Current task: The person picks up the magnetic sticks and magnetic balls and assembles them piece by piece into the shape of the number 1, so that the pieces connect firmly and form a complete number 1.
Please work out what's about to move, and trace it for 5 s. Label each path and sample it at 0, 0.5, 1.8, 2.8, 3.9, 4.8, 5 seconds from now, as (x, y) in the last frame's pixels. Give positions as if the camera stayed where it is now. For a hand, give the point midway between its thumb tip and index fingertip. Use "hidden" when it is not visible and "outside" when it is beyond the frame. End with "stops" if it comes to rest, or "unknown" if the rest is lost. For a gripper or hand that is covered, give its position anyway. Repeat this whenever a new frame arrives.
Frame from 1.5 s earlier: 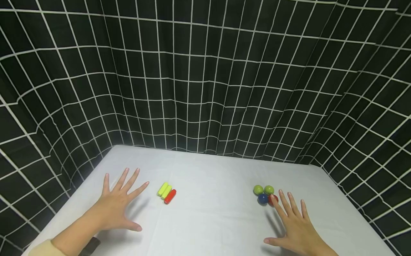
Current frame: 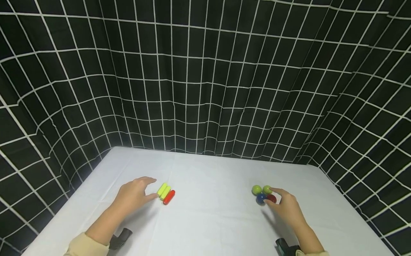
red magnetic stick: (169, 197) (169, 197) (171, 195) (172, 197) (181, 196) (199, 200) (204, 201)
left hand: (159, 188) (169, 184) (176, 197) (177, 199) (187, 199) (204, 200) (209, 201)
right hand: (272, 195) (277, 193) (278, 199) stops

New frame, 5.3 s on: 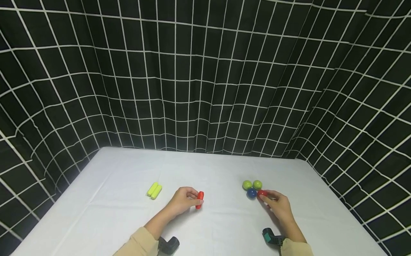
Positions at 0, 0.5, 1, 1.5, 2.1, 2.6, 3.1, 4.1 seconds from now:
red magnetic stick: (200, 200) (208, 204) stops
left hand: (205, 200) (213, 204) (211, 204) unknown
right hand: (267, 194) (269, 196) (268, 193) (268, 195) (267, 195) (268, 196) (268, 194) (271, 187)

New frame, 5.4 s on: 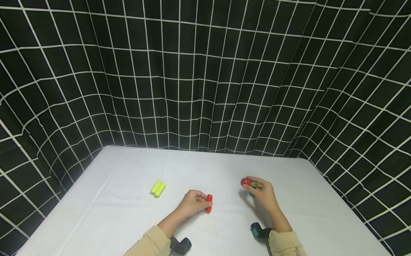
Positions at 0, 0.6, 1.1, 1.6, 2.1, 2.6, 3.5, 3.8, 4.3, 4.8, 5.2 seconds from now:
red magnetic ball: (245, 183) (233, 179) (220, 180) (213, 183) (211, 185) (210, 186) stops
right hand: (249, 182) (236, 179) (224, 179) (216, 182) (214, 184) (214, 186) stops

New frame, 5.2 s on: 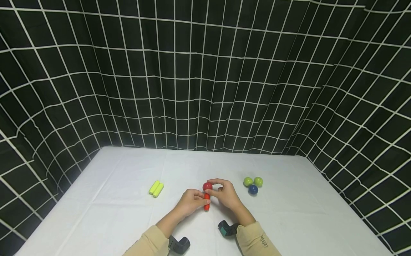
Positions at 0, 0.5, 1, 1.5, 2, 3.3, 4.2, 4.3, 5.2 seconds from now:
right hand: (211, 187) (211, 186) (219, 185) (226, 186) (233, 188) (249, 186) (257, 185) (258, 185) (257, 188)

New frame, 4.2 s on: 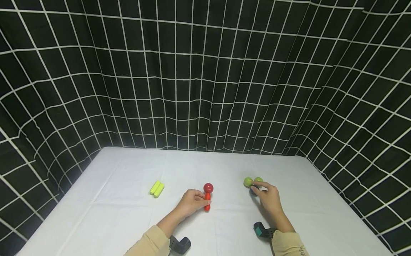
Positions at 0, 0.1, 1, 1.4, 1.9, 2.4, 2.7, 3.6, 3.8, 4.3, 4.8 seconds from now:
blue magnetic ball: (254, 189) (254, 189) (254, 190) (253, 190) (253, 191) (253, 191) (253, 191) (245, 193) (245, 193) (241, 193) (237, 195)
right hand: (258, 185) (258, 185) (257, 188) (257, 190) (257, 190) (256, 190) (257, 190) (250, 192) (249, 192) (245, 193) (241, 194)

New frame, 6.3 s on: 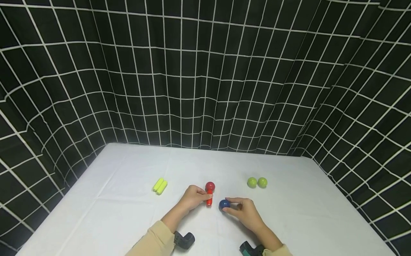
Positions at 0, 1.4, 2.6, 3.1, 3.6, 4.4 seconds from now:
blue magnetic ball: (224, 206) (209, 211) stops
left hand: (214, 198) (214, 198) (215, 198) (209, 196) (204, 196) (181, 191)
right hand: (227, 205) (213, 213) stops

